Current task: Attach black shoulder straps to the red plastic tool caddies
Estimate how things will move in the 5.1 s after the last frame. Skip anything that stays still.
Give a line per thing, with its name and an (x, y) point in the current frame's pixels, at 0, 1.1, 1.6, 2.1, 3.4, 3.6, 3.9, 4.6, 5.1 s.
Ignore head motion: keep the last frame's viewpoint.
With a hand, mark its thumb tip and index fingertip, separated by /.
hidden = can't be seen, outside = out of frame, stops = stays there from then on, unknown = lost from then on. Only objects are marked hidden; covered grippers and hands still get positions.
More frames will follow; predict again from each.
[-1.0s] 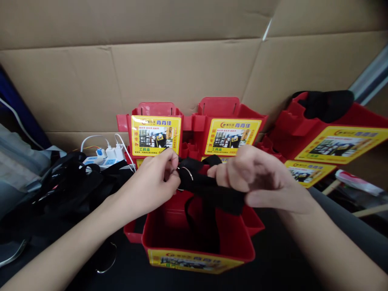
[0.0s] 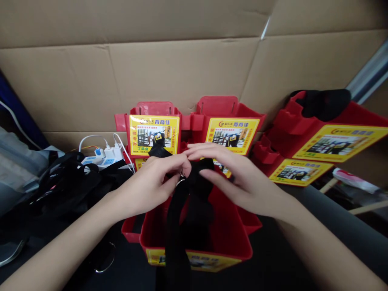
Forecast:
red plastic tool caddy with yellow label: (194, 226) (194, 220) (193, 219) (191, 226) (185, 227) (186, 228) (182, 215) (178, 205) (174, 205)
black shoulder strap with metal rings: (189, 190) (207, 179) (208, 183) (190, 185) (215, 201) (205, 224) (191, 220) (190, 199) (174, 221)
left hand: (176, 176)/(184, 178) (166, 190)/(176, 201) (172, 186)/(173, 185) (181, 184)/(171, 185) (151, 176)/(147, 170) (151, 174)/(149, 172) (151, 167)/(148, 172) (148, 162)/(147, 165) (148, 164)/(144, 168)
right hand: (206, 172)/(192, 165) (237, 152)/(234, 143) (233, 162)/(219, 168) (190, 195)/(184, 187) unknown

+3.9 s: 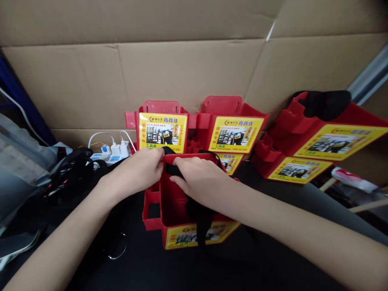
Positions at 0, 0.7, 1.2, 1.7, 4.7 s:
red plastic tool caddy with yellow label: (193, 206) (189, 197) (185, 197) (189, 201) (172, 208)
black shoulder strap with metal rings: (200, 212) (202, 191) (190, 209) (202, 206) (210, 198)
left hand: (161, 162)/(158, 167) (157, 158)/(156, 161) (158, 160)/(154, 164) (158, 162)/(155, 164) (151, 163)/(154, 164)
right hand: (173, 173)/(177, 170) (207, 163)/(201, 167) (190, 202)/(202, 208) (205, 157)/(202, 155) (235, 184)/(221, 184)

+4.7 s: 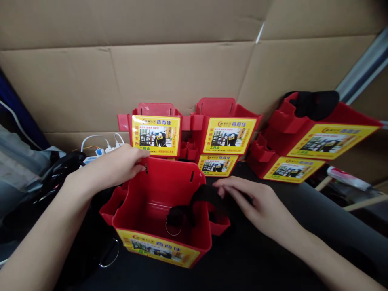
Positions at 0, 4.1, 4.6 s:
red plastic tool caddy with yellow label: (164, 212) (251, 174) (251, 174)
red plastic tool caddy with yellow label: (320, 132) (108, 241) (160, 241)
black shoulder strap with metal rings: (315, 104) hidden (156, 190)
right hand: (227, 186)/(214, 185) outside (147, 246)/(148, 250)

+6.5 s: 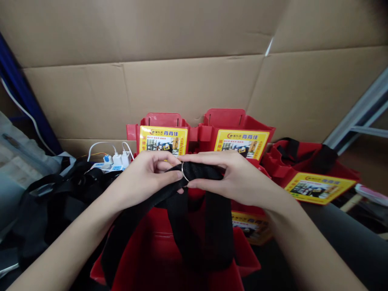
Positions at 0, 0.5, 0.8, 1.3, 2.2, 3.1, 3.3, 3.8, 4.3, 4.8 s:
black shoulder strap with metal rings: (185, 190) (182, 193) (180, 195) (186, 196) (186, 199) (188, 195) (186, 176) (184, 199) (180, 188) (185, 182)
left hand: (186, 173)/(186, 174) (184, 170)/(179, 171) (182, 173)/(178, 168) (172, 175)/(170, 161) (173, 176)/(177, 165) (168, 168)/(171, 161) (162, 165)/(166, 160) (174, 170)/(178, 166) (159, 175)/(165, 179) (148, 196)/(153, 211)
right hand: (192, 181)/(177, 159) (192, 169)/(193, 170) (191, 171)/(187, 173) (193, 167)/(191, 170) (186, 176)/(181, 168) (191, 170)/(191, 176) (228, 146)/(226, 155) (188, 169)/(175, 156) (205, 160)/(198, 149) (247, 134)/(248, 132)

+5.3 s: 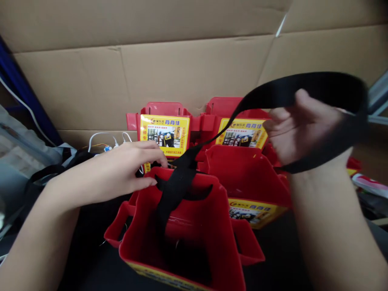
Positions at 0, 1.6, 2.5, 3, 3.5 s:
red plastic tool caddy with yellow label: (183, 233) (177, 235) (176, 229) (188, 233) (188, 243)
black shoulder strap with metal rings: hidden (172, 244) (178, 235) (179, 239) (181, 243)
left hand: (155, 179)/(165, 172) (145, 168)/(144, 175) (147, 168)/(141, 174) (152, 171)/(146, 175) (154, 174)/(153, 180)

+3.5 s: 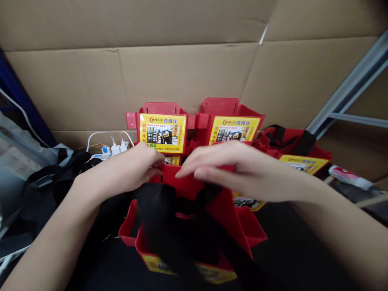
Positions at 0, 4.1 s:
red plastic tool caddy with yellow label: (191, 226) (186, 220)
black shoulder strap with metal rings: (188, 218) (227, 191)
right hand: (203, 169)/(188, 171) (220, 195)/(206, 181)

